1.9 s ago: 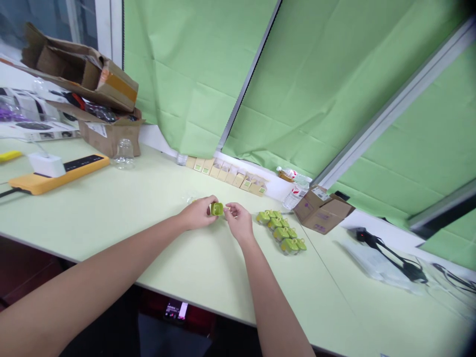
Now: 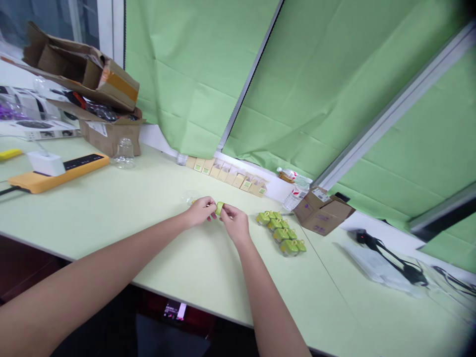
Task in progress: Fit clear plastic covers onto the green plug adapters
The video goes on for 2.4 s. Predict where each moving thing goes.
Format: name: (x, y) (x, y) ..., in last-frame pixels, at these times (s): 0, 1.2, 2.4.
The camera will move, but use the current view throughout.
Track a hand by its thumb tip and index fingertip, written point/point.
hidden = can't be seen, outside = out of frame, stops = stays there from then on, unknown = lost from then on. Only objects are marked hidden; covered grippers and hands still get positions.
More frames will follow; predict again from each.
right hand: (222, 210)/(217, 207) (225, 205)/(225, 198) (223, 209)/(223, 208)

